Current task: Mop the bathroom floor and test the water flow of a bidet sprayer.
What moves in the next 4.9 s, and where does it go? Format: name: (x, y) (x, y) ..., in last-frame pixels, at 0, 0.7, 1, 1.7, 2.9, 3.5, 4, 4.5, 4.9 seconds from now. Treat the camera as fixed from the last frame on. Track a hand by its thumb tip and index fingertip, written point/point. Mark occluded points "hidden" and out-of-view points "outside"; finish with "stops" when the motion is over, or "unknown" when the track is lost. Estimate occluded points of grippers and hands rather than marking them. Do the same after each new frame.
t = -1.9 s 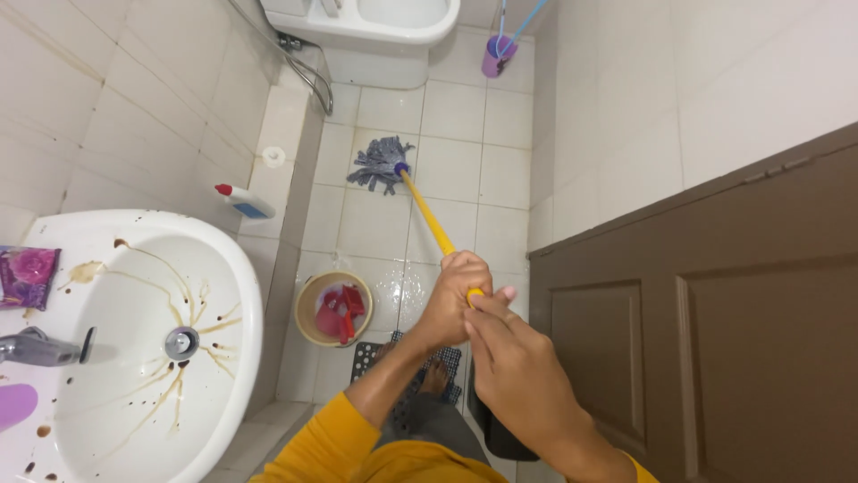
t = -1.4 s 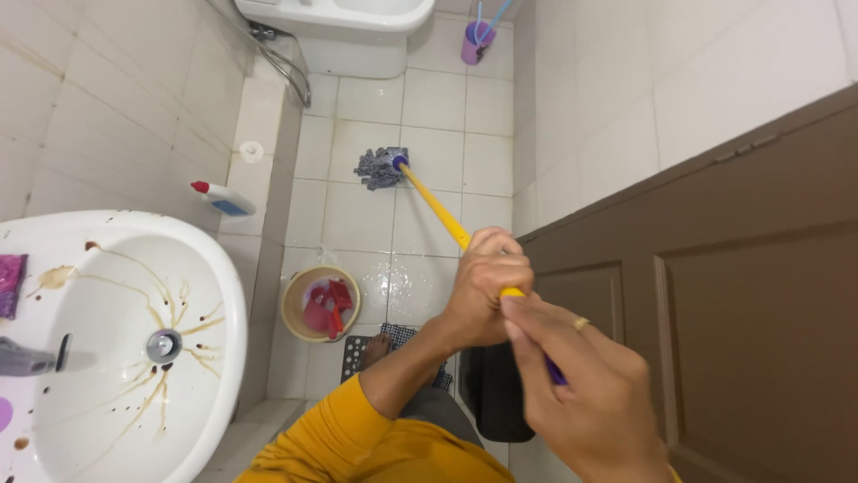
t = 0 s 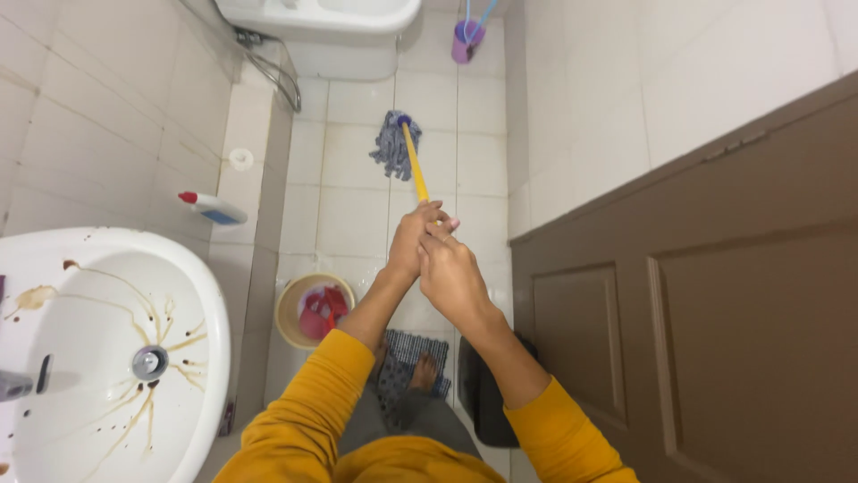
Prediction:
yellow-handled string mop: (414, 166) (397, 171) (373, 206) (340, 140) (368, 207) (323, 169) (264, 131) (245, 114) (163, 106)
left hand: (454, 218)/(447, 221) (419, 222)/(412, 230) (409, 279)/(403, 283) (373, 203)/(375, 194) (423, 271)/(421, 263) (337, 209)/(328, 201) (231, 129)/(214, 116) (192, 106)/(183, 97) (121, 46)/(140, 55)
right hand: (422, 250)/(423, 242) (394, 259)/(394, 253) (384, 332)/(382, 315) (363, 230)/(356, 217) (422, 304)/(416, 292) (309, 236)/(311, 200) (244, 126)/(238, 118) (225, 124)/(217, 110) (193, 100)/(179, 95)

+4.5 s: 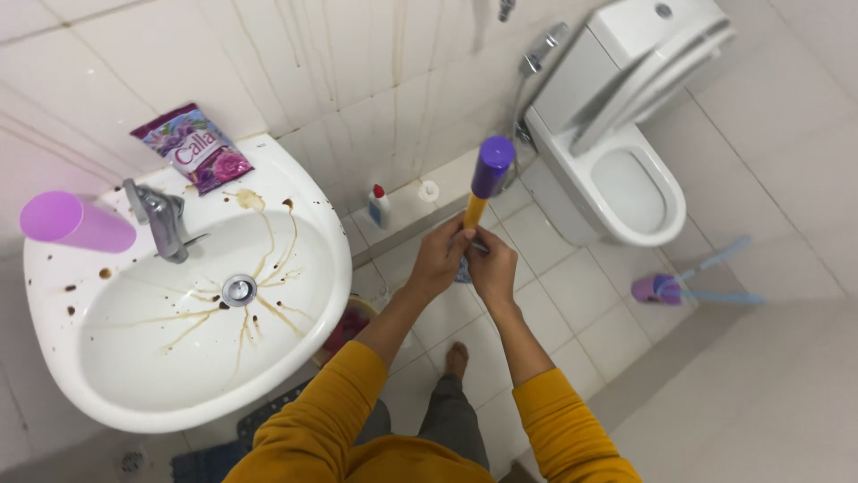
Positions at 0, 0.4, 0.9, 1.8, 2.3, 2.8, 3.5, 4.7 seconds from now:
yellow-handled string mop: (475, 212) (428, 164) (359, 164) (298, 178) (371, 281) stops
chrome bidet sprayer with hose: (542, 51) (542, 51) (542, 51) (542, 51) (542, 51) (542, 51) (541, 47) (696, 171)
left hand: (469, 228)/(469, 209) (484, 177)/(483, 177) (427, 176)/(427, 175) (312, 154)/(304, 152) (425, 161)/(413, 148) (564, 70)/(556, 66) (550, 43)/(542, 43) (670, 151)/(667, 160)
right hand: (467, 237)/(473, 223) (469, 207)/(465, 195) (432, 218)/(423, 211) (408, 186)/(405, 176) (494, 169)/(492, 164) (579, 85)/(578, 83) (545, 49)/(545, 44) (710, 166)/(689, 168)

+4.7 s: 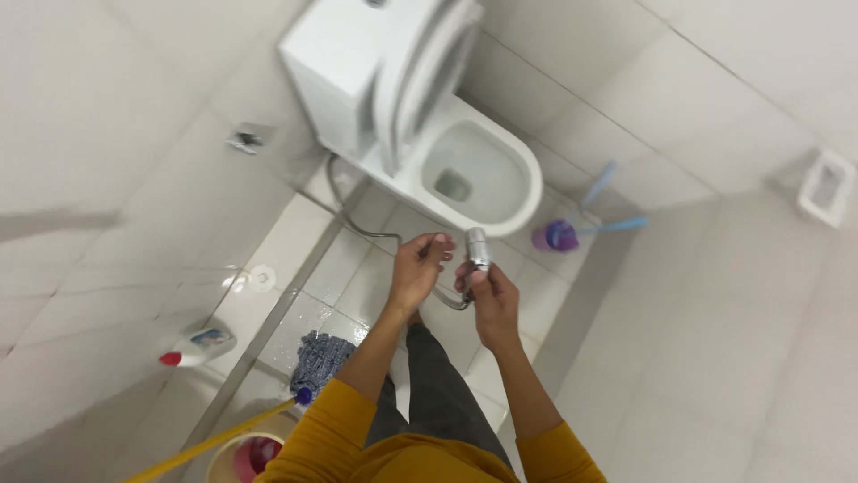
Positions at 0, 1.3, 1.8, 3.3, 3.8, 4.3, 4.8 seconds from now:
chrome bidet sprayer with hose: (477, 258) (676, 348) (587, 266) (633, 472) (623, 474) (620, 456) (622, 452)
left hand: (441, 237)/(448, 238) (635, 309)/(629, 295) (557, 270)/(570, 260) (615, 469)/(620, 462) (605, 474)/(609, 465) (598, 468)/(599, 447) (594, 468)/(596, 447)
right hand: (478, 273)/(464, 265) (671, 357)/(657, 338) (592, 291)/(576, 266) outside/(615, 466) outside/(604, 471) (622, 472)/(605, 453) (625, 472)/(611, 450)

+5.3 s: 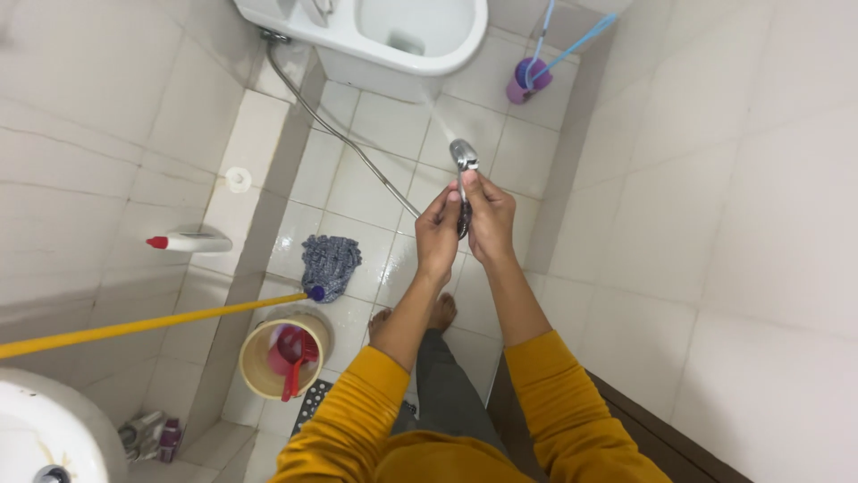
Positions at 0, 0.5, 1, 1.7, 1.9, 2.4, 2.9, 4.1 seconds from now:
chrome bidet sprayer with hose: (465, 164) (379, 180) (390, 208) (514, 209) (534, 198) (567, 160) (605, 136) (601, 88)
left hand: (456, 197)/(459, 186) (378, 213)/(384, 198) (385, 242)/(393, 227) (492, 235)/(500, 223) (511, 222)/(518, 211) (544, 184)/(551, 175) (576, 158)/(581, 153) (567, 104)/(579, 108)
right hand: (471, 175)/(458, 173) (380, 190)/(371, 197) (394, 220)/(384, 227) (520, 223)/(500, 225) (538, 213)/(516, 214) (566, 174)/(557, 167) (602, 147)/(594, 140) (592, 89)/(587, 88)

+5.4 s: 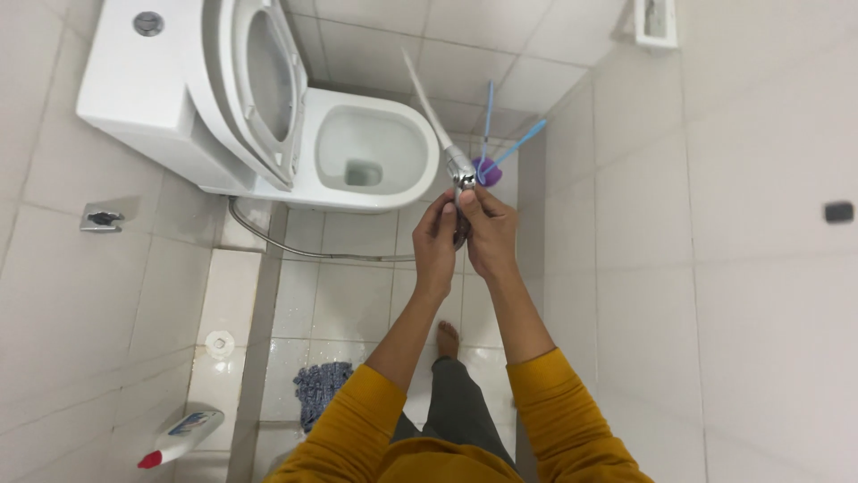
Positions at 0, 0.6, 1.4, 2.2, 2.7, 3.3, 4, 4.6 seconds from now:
chrome bidet sprayer with hose: (463, 177) (507, 114) (512, 96) (375, 123) (378, 154) (405, 140) (414, 157) (439, 183)
left hand: (449, 206)/(457, 193) (496, 136)/(500, 129) (503, 112)/(511, 108) (367, 138)/(384, 124) (379, 169)/(382, 152) (410, 150)/(410, 137) (420, 167)/(418, 151) (454, 187)/(437, 180)
right hand: (468, 192)/(456, 186) (520, 124)/(508, 124) (527, 99)/(512, 104) (387, 115)/(381, 125) (391, 142)/(381, 156) (420, 130)/(407, 143) (429, 145)/(414, 158) (451, 167)/(437, 179)

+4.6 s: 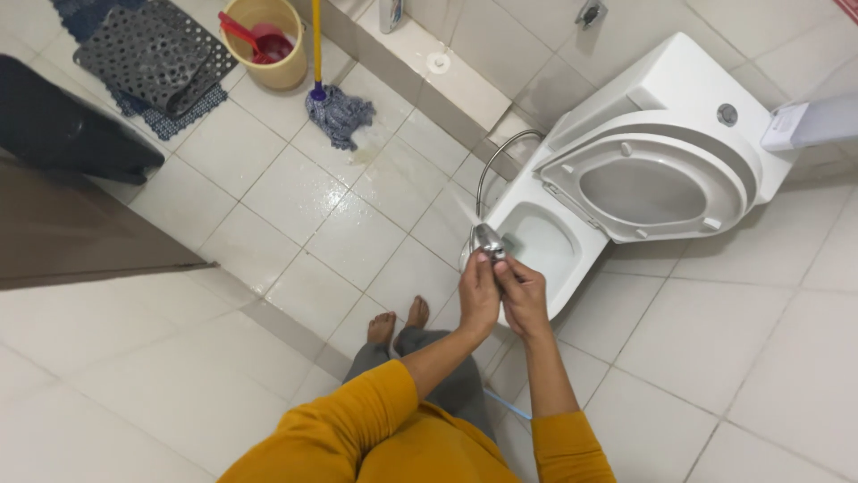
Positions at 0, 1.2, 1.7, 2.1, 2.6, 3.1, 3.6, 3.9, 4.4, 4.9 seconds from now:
chrome bidet sprayer with hose: (491, 247) (580, 228) (488, 271) (536, 206) (487, 239) (438, 308) (502, 232) (541, 206) (515, 214) (439, 274)
left hand: (481, 255)/(493, 248) (576, 236)/(588, 238) (499, 279)/(494, 270) (531, 219)/(534, 208) (489, 251)/(492, 237) (450, 318)/(445, 304) (502, 247)/(503, 232) (536, 220)/(544, 210) (515, 228)/(519, 214) (445, 289)/(442, 270)
right hand: (500, 264)/(493, 252) (590, 239)/(574, 233) (510, 272)/(494, 273) (549, 221)/(540, 208) (504, 250)/(491, 238) (459, 309)/(443, 305) (517, 246)/(505, 232) (554, 224)/(542, 210) (530, 230)/(518, 214) (460, 285)/(443, 269)

